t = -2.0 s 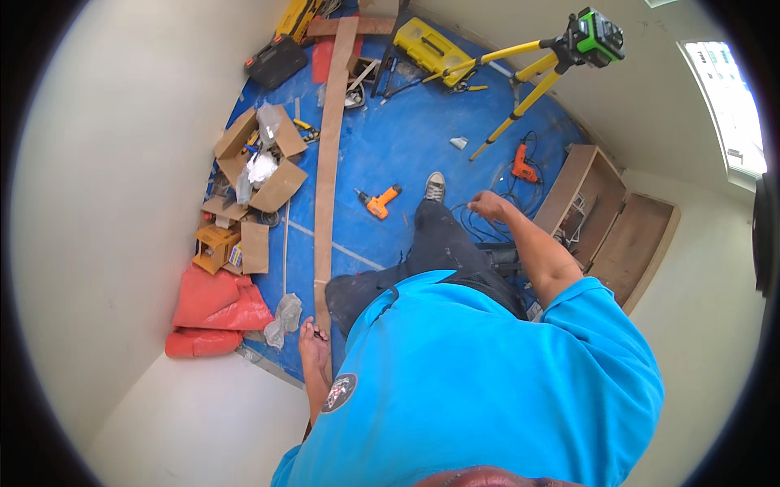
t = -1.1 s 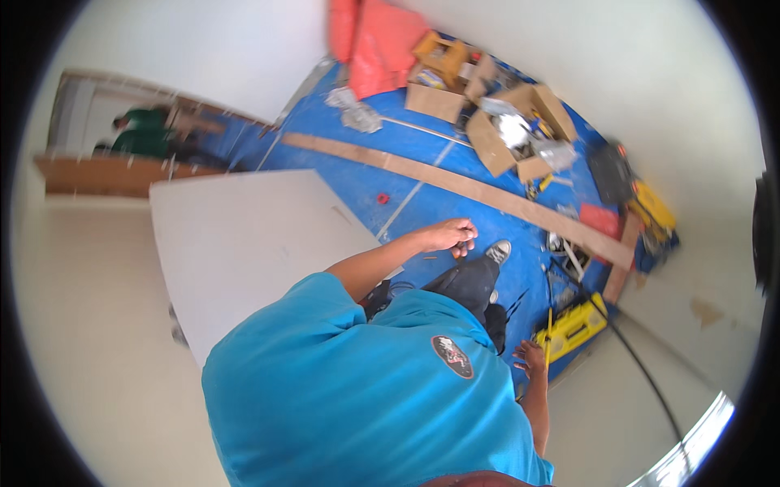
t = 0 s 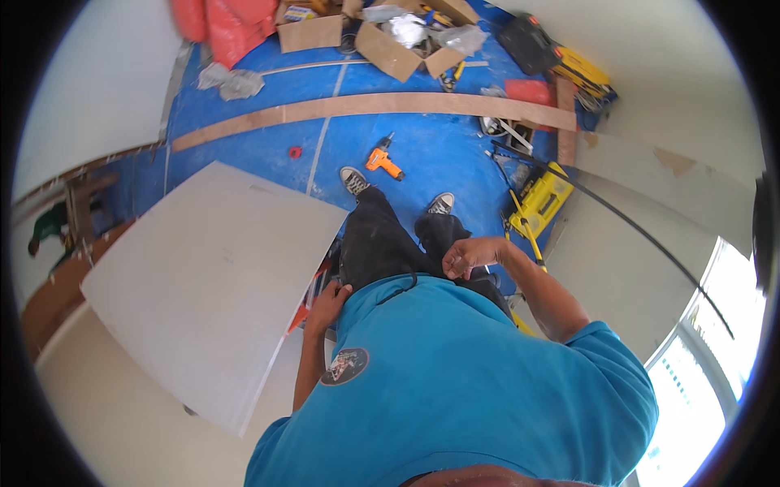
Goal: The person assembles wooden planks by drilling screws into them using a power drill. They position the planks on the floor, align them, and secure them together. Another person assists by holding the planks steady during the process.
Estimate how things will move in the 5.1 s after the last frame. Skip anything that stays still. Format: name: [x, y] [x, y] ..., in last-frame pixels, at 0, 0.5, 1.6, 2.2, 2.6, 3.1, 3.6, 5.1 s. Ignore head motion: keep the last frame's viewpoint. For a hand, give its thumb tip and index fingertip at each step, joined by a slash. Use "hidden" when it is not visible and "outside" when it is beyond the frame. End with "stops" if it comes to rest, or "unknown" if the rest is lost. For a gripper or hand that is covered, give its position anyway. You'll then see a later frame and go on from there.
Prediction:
metal combination square: [516, 134] [516, 134] [516, 134] [516, 134] [516, 134] [516, 134] [518, 138] [483, 173]
long plywood plank: [420, 103] [420, 103] [420, 103] [420, 103] [420, 103] [420, 103] [420, 103] [452, 98]
left hand: [348, 288]/[342, 295] [323, 298]/[319, 305] [408, 135]/[411, 137] [407, 135]/[409, 134] [470, 127]/[472, 126] [467, 118]/[470, 118] [453, 139]/[455, 135] [449, 117]/[457, 89]
right hand: [449, 280]/[451, 281] [427, 278]/[429, 282] [476, 151]/[483, 153] [468, 159]/[473, 161] [483, 136]/[469, 128] [541, 133]/[539, 133] [508, 134]/[507, 131] [485, 184]/[486, 184]

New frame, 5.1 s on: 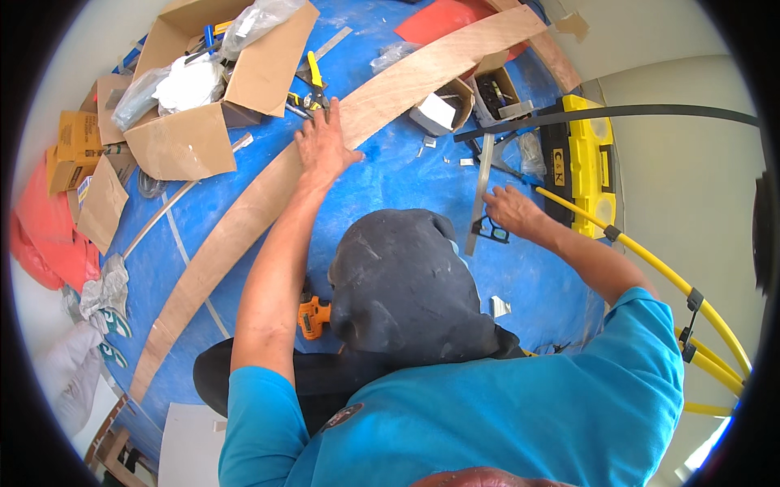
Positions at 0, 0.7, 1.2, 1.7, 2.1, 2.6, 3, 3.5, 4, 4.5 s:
orange cordless drill: [312, 315] [312, 315] [312, 315] [325, 297] [259, 309] [193, 320] [204, 344] [174, 338] [139, 332] [132, 331]
metal combination square: [480, 197] [487, 165] [487, 165] [487, 165] hidden hidden hidden hidden hidden hidden
long plywood plank: [347, 124] [331, 125] stops
short plywood plank: [156, 349] [156, 349] [156, 349] [156, 349] [156, 349] [156, 349] [156, 349] [156, 349] [154, 375] [153, 372]
metal screwdriver bit: hidden [295, 266] [295, 266] [310, 246] [232, 308] [182, 323] [179, 338] [160, 333] [154, 331] [156, 328]
small black screws: hidden hidden hidden [170, 325] [201, 322] [178, 333] [176, 340] [156, 356] [154, 355] [155, 349]
left hand: [359, 155]/[331, 101] [262, 217]/[245, 173] [174, 208]/[165, 170] [157, 323]/[159, 314] [192, 326]/[192, 316] [178, 341]/[176, 334] [175, 344]/[175, 336] [169, 341]/[182, 327] [158, 323]/[167, 315] [159, 324]/[167, 317]
right hand: [497, 213]/[496, 211] [474, 94]/[472, 88] [179, 188]/[198, 169] [348, 326]/[347, 287] [283, 338]/[267, 319] [212, 339]/[203, 329] [219, 361]/[208, 348] [190, 355]/[187, 344] [156, 342]/[153, 332] [149, 338]/[146, 329]

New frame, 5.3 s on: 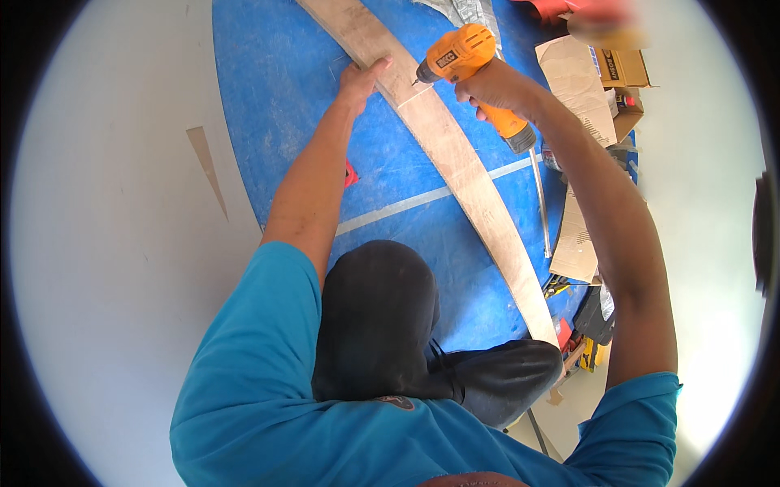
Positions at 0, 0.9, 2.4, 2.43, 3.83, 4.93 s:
orange cordless drill: [466, 58] [479, 56] [525, 236] [526, 237] [571, 285] [560, 254]
short plywood plank: [363, 39] [376, 44] [426, 64] stops
metal screwdriver bit: [416, 80] [417, 71] [457, 58] [471, 65] [584, 249] [578, 202]
left hand: [392, 59]/[377, 59] [396, 56]/[379, 56] [444, 65]/[445, 55] [453, 83]/[456, 72] [593, 244]/[588, 236] [587, 186]/[585, 190]
right hand: [459, 98]/[454, 86] [468, 91]/[467, 83] [501, 247]/[493, 231] [503, 247]/[494, 231] [549, 301]/[541, 284] [569, 263]/[541, 241]

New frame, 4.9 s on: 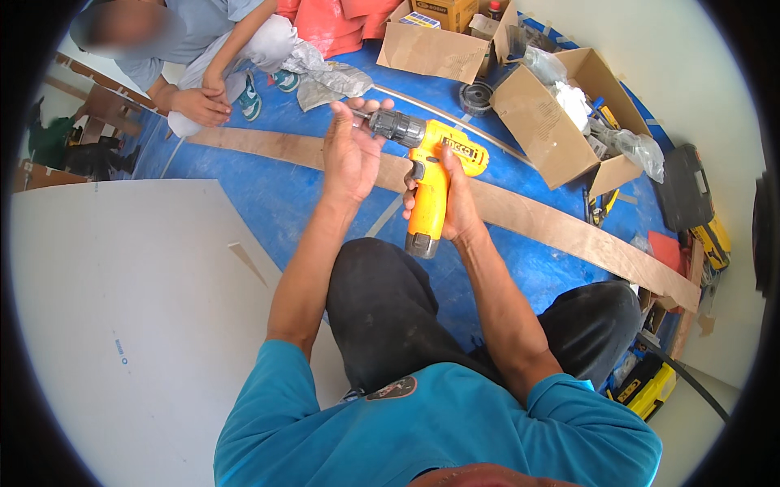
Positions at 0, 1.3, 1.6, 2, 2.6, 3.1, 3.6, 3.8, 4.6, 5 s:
orange cordless drill: [436, 152] [474, 148] [479, 149] [487, 138] [478, 154] [480, 160] [472, 167] [469, 169] [423, 153] [350, 118]
metal screwdriver bit: [361, 114] hidden hidden hidden hidden hidden [450, 75] [444, 75] [369, 139] [314, 144]
left hand: [335, 105]/[358, 105] [403, 61]/[426, 75] [413, 64]/[433, 75] [416, 69]/[432, 76] [427, 63]/[447, 79] [436, 59]/[454, 77] [480, 81]/[472, 91] [487, 97]/[472, 92] [332, 147]/[319, 145] [339, 148]/[332, 147]
right hand: [446, 148]/[412, 159] [440, 151]/[435, 144] [443, 152]/[437, 144] [458, 144]/[461, 133] [446, 162]/[448, 148] [446, 165]/[449, 155] [458, 157]/[472, 155] [458, 157]/[470, 156] [411, 173]/[416, 158] [344, 143]/[346, 134]

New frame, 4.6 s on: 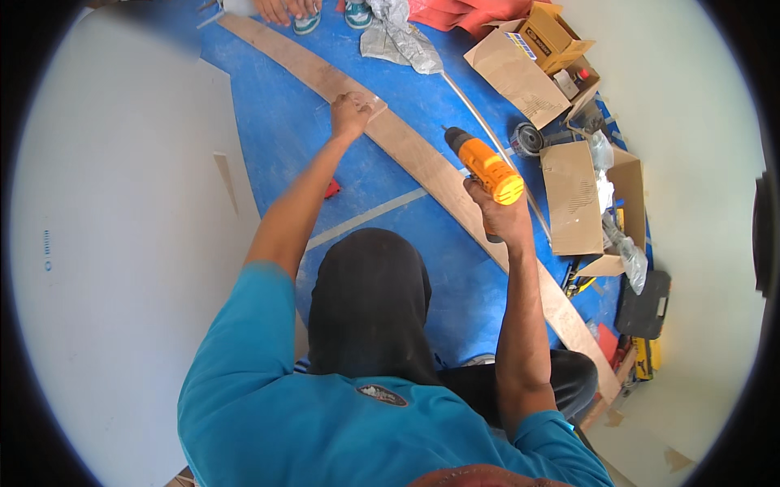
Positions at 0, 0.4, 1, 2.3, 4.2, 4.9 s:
orange cordless drill: [487, 170] [442, 96] [400, 74] [397, 79] [523, 161] [479, 316]
short plywood plank: [302, 63] [302, 63] [302, 63] [348, 96] [325, 74] [325, 74]
metal screwdriver bit: [444, 127] [391, 97] [375, 102] [377, 103] hidden [482, 296]
left hand: [377, 105]/[364, 96] [378, 110]/[370, 104] [379, 112]/[379, 108] [355, 97]/[338, 107] [345, 116]/[343, 103] [444, 177]/[455, 161]
right hand: [468, 182]/[475, 170] [417, 115]/[420, 106] [383, 94]/[389, 93] [374, 92]/[379, 90] [506, 191]/[504, 174] [518, 352]/[521, 339]

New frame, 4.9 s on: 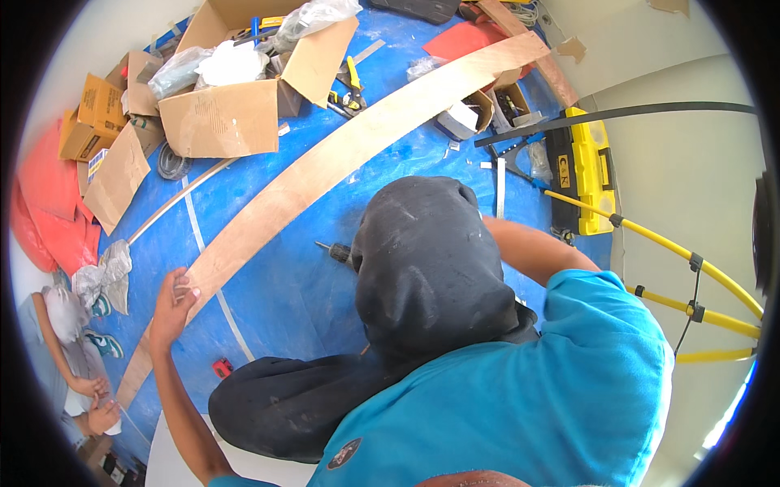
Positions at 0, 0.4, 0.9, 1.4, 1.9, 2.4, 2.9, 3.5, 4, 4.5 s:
orange cordless drill: [342, 254] [369, 261] [369, 261] [369, 261] [369, 261] [364, 261] [169, 376] [119, 361] [104, 340] [96, 325]
metal screwdriver bit: [322, 245] [321, 246] [321, 246] [321, 246] [321, 246] [322, 241] [145, 335] [138, 381] [112, 379] [101, 363]
small black screws: hidden hidden hidden [237, 233] [215, 323] [217, 376] [229, 385] [195, 380] [134, 369] [119, 346]
left hand: [194, 294]/[184, 271] [205, 288]/[200, 269] [215, 322]/[212, 305] [178, 281]/[204, 256] [206, 322]/[206, 308] [207, 380]/[209, 374] [221, 383]/[225, 379] [182, 379]/[186, 370] [123, 376]/[124, 366] [115, 359]/[113, 352]
right hand: [395, 219]/[381, 208] [485, 111]/[484, 107] [493, 93]/[493, 89] [228, 223]/[242, 221] [324, 238]/[318, 212] [389, 232]/[367, 227] [203, 348]/[177, 326] [146, 361]/[143, 349] [121, 356]/[122, 353] [114, 336]/[112, 333]

